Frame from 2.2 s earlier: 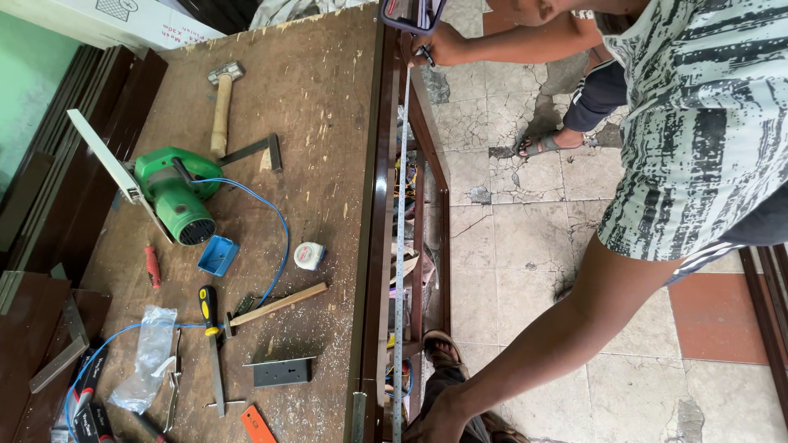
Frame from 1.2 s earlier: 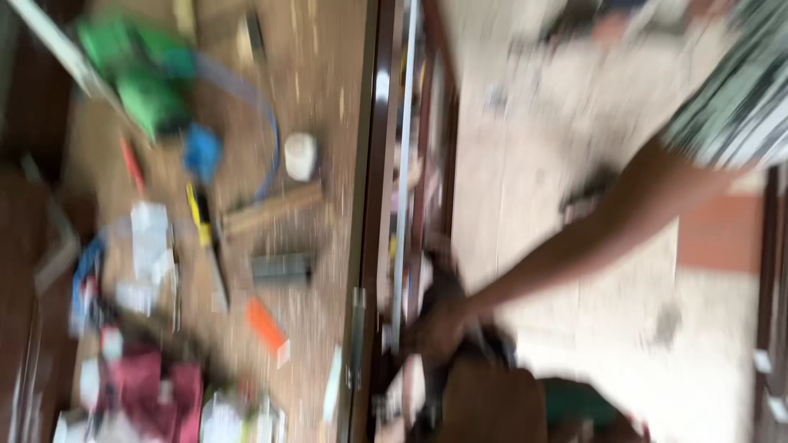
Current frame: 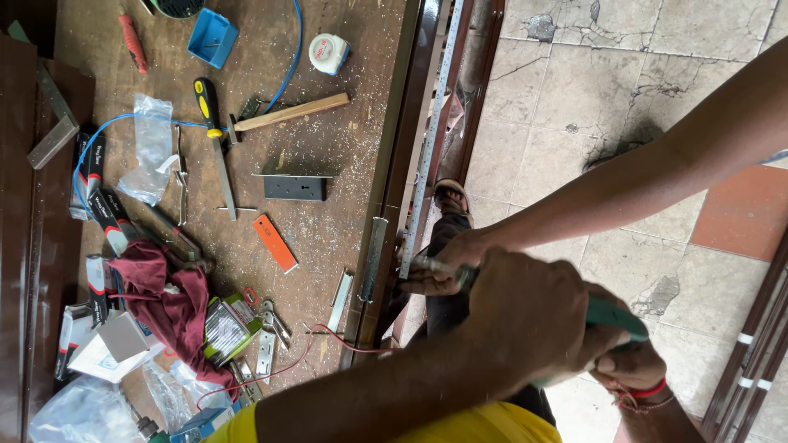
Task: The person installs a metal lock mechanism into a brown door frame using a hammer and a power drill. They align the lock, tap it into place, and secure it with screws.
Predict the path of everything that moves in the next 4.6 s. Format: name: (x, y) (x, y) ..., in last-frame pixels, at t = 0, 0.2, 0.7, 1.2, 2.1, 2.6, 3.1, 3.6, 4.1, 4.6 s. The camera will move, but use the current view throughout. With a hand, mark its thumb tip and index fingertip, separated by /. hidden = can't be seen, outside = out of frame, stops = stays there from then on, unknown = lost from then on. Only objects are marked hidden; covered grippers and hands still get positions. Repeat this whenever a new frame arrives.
green power drill: (579, 313) (567, 351) (553, 309) (540, 296) (535, 291) (526, 287) (528, 289) (526, 296) (522, 313) (513, 342)
left hand: (614, 349)/(540, 317) (600, 393)/(530, 351) (586, 332)/(500, 308) (571, 310)/(510, 290) (567, 304)/(508, 282) (556, 298)/(494, 285) (559, 301)/(495, 279) (557, 299)/(490, 291) (554, 317)/(489, 323) (547, 323)/(484, 311)
right hand: (612, 361)/(576, 293) (592, 396)/(557, 321) (591, 349)/(548, 275) (566, 329)/(543, 281) (559, 323)/(535, 273) (551, 323)/(527, 271) (554, 325)/(532, 272) (550, 333)/(524, 281) (541, 346)/(517, 297) (534, 358)/(510, 317)

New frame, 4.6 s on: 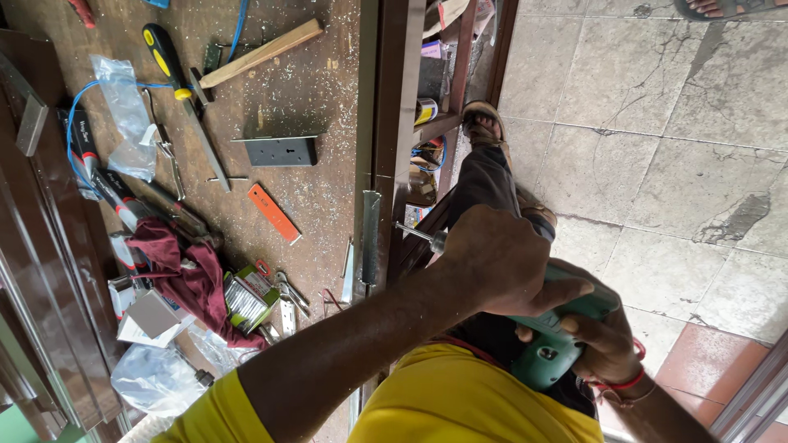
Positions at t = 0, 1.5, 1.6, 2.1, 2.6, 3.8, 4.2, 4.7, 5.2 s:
green power drill: (544, 308) (521, 327) (523, 330) (527, 330) (566, 298) (578, 285) (584, 274) (710, 298) (176, 342)
left hand: (586, 292)/(509, 274) (573, 320)/(495, 285) (573, 322)/(494, 283) (579, 325)/(496, 289) (591, 334)/(519, 289) (602, 321)/(528, 281) (612, 310)/(535, 268) (727, 350)/(703, 257) (181, 383)/(118, 353)
right hand: (569, 324)/(542, 274) (556, 341)/(533, 307) (557, 338)/(532, 305) (561, 343)/(536, 302) (574, 354)/(579, 273) (579, 334)/(590, 258) (593, 325)/(602, 255) (698, 342)/(710, 249) (357, 356)/(300, 297)

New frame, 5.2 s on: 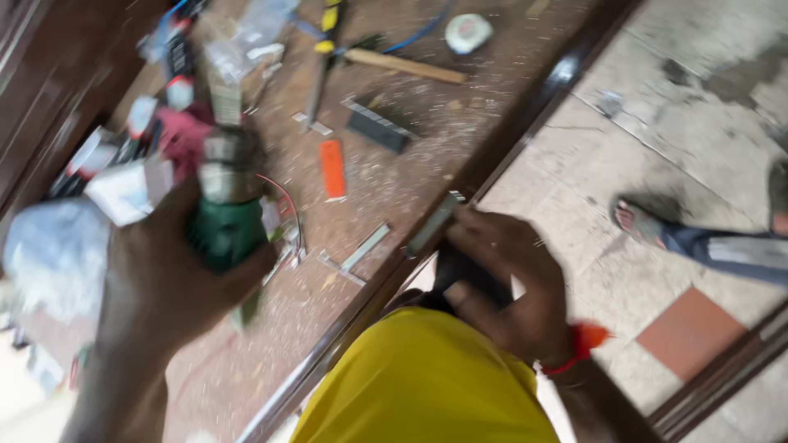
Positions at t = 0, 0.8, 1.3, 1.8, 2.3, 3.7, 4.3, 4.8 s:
green power drill: (229, 221) (259, 313) (279, 281) stops
small hammer with thin wooden handle: (396, 64) (388, 61) (404, 52) (535, 202) (503, 230) (531, 311) (537, 315) (513, 280)
flat orange plate: (332, 170) (332, 170) (336, 163) (475, 245) (471, 260) (458, 250) (460, 250) (464, 244)
left hand: (269, 249)/(233, 200) (313, 231)/(300, 216) (348, 172)/(335, 166) (453, 244)/(455, 243) (449, 266)/(445, 259) (447, 252)/(468, 236) (451, 256)/(470, 237) (459, 258)/(476, 233)
right hand: (454, 285)/(453, 230) (389, 103)/(389, 89) (395, 60)/(407, 65) (496, 248)/(493, 233) (476, 279)/(489, 276) (540, 323)/(552, 317) (563, 325)/(571, 310) (547, 311)/(549, 295)

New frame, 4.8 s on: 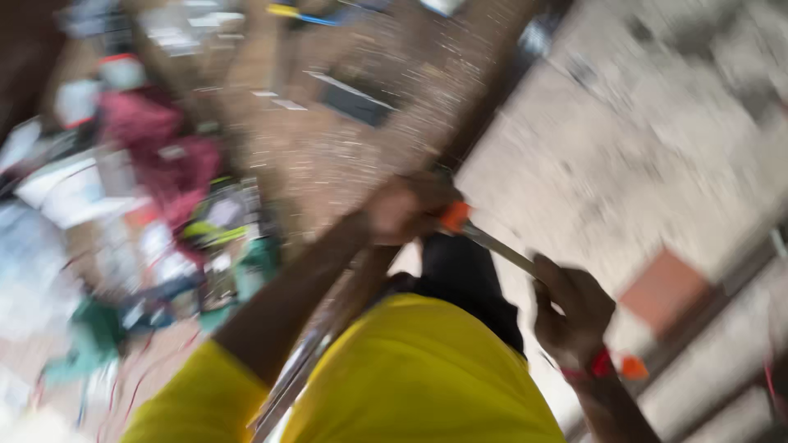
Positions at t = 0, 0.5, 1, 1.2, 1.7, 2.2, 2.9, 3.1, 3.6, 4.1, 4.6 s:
small hammer with thin wooden handle: (502, 250) (555, 164) (528, 110) (503, 110) (494, 143) (489, 141) (445, 67) (450, 76) (423, 53) stops
flat orange plate: (451, 217) (466, 179) (427, 197) (423, 192) (428, 180) (430, 179) (467, 171) (471, 178) (441, 229) (412, 209) (415, 188)
left hand: (446, 231)/(462, 204) (467, 201)/(467, 178) (444, 206)/(451, 181) (435, 206)/(445, 182) (439, 193)/(438, 177) (442, 187)/(441, 174) (462, 162)/(447, 149) (468, 165)/(442, 167) (434, 219)/(417, 223) (405, 196)/(400, 193) (403, 183)/(400, 178)
right hand: (539, 278)/(541, 262) (586, 176)/(569, 154) (568, 100)/(546, 82) (539, 97)/(517, 80) (527, 130)/(501, 117) (522, 126)/(502, 116) (467, 74)/(463, 68) (470, 84)/(469, 81) (439, 61)/(447, 73) stops

